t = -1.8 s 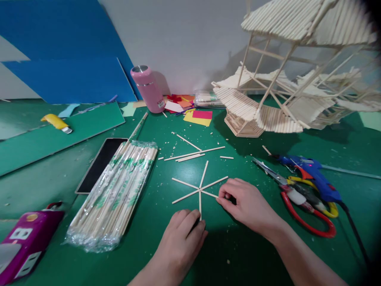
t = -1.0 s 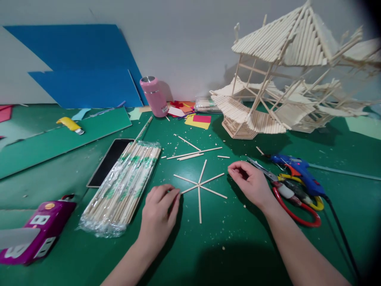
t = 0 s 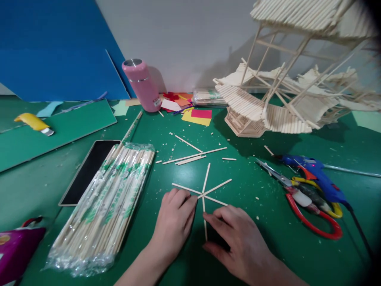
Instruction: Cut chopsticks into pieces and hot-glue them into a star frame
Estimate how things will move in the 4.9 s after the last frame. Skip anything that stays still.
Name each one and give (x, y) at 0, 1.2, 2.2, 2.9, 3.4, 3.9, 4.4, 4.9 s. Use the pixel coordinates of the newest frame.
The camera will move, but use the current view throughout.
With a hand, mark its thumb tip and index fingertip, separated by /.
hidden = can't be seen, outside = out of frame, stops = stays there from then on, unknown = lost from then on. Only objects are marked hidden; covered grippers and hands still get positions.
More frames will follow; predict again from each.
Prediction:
left hand: (194, 204)/(200, 202) (194, 205)/(201, 204) (199, 214)/(210, 208) (199, 214)/(211, 208) (200, 214)/(211, 208) (168, 197)/(177, 188) (165, 190)/(172, 179) (168, 191)/(175, 180)
right hand: (209, 244)/(202, 218) (206, 243)/(202, 217) (225, 203)/(224, 206) (225, 202)/(224, 206) (225, 204)/(224, 206) (255, 191)/(247, 185) (260, 188)/(251, 181) (259, 187)/(248, 180)

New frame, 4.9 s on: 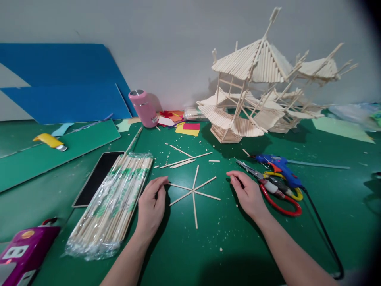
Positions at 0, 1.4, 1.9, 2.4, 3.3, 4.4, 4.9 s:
left hand: (164, 187)/(169, 179) (165, 186)/(170, 179) (166, 188)/(170, 180) (192, 209)/(197, 196) (194, 207)/(198, 196) stops
right hand: (233, 178)/(227, 175) (231, 179)/(225, 176) (229, 178)/(223, 173) (205, 177)/(194, 175) (200, 180)/(190, 178) (196, 175)/(195, 166) (194, 176)/(195, 166)

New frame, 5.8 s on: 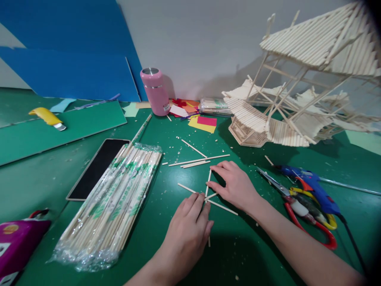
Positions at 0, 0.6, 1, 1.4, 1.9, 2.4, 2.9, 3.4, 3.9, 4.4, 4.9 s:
left hand: (210, 220)/(212, 205) (210, 221)/(212, 204) (211, 221)/(213, 204) (210, 222)/(212, 205) (212, 222)/(214, 203) (212, 221)/(215, 200) (185, 207)/(193, 196) (195, 213)/(204, 202) (206, 213)/(205, 199) (204, 210)/(199, 205) (199, 209)/(194, 221)

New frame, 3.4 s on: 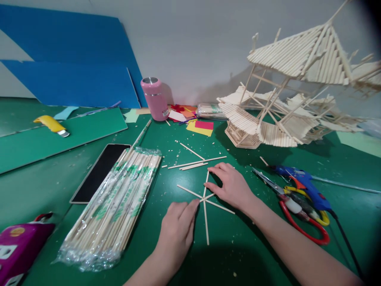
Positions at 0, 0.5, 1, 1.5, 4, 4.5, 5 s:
left hand: (194, 212)/(201, 202) (204, 212)/(203, 199) (202, 209)/(198, 205) (197, 209)/(192, 220) outside (258, 235)/(254, 263) (193, 214)/(199, 206)
right hand: (206, 183)/(208, 171) (206, 183)/(208, 170) (206, 183)/(207, 170) (206, 184)/(208, 170) (336, 279)/(363, 228) (318, 219)/(315, 226) (309, 194)/(315, 184)

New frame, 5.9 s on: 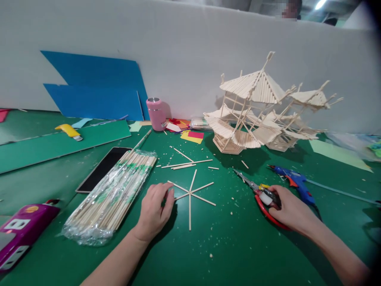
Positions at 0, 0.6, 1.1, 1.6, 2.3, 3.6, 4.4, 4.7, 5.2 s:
red and yellow handled scissors: (266, 198) (288, 205) stops
short chopstick offcut: hidden (242, 177) (226, 167) stops
left hand: (172, 193)/(175, 188) (170, 192)/(173, 190) (172, 195)/(174, 192) (168, 190)/(169, 198) (178, 189)/(181, 187) (184, 193)/(186, 198) stops
right hand: (271, 206)/(268, 193) (285, 205)/(286, 191) (228, 169)/(229, 163) (226, 172)/(222, 166) (214, 180)/(211, 174) (193, 189)/(195, 193) (194, 188)/(193, 190) (195, 181)/(190, 183) (192, 185)/(193, 187)

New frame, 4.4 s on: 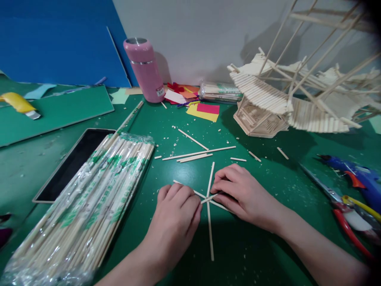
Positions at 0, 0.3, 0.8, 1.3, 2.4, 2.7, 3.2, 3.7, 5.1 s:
left hand: (199, 204)/(203, 209) (201, 204)/(203, 207) (201, 206)/(201, 210) (197, 195)/(196, 200) (197, 195)/(205, 194) (205, 209)/(213, 197) (215, 230)/(215, 200) (205, 216)/(213, 197) (182, 201)/(188, 198)
right hand: (215, 196)/(213, 196) (216, 185)/(208, 186) (211, 189)/(212, 192) (210, 193)/(214, 194) (218, 185)/(209, 185) (247, 196)/(233, 183) (251, 212)/(239, 199) (248, 213)/(235, 201) (262, 202)/(252, 183)

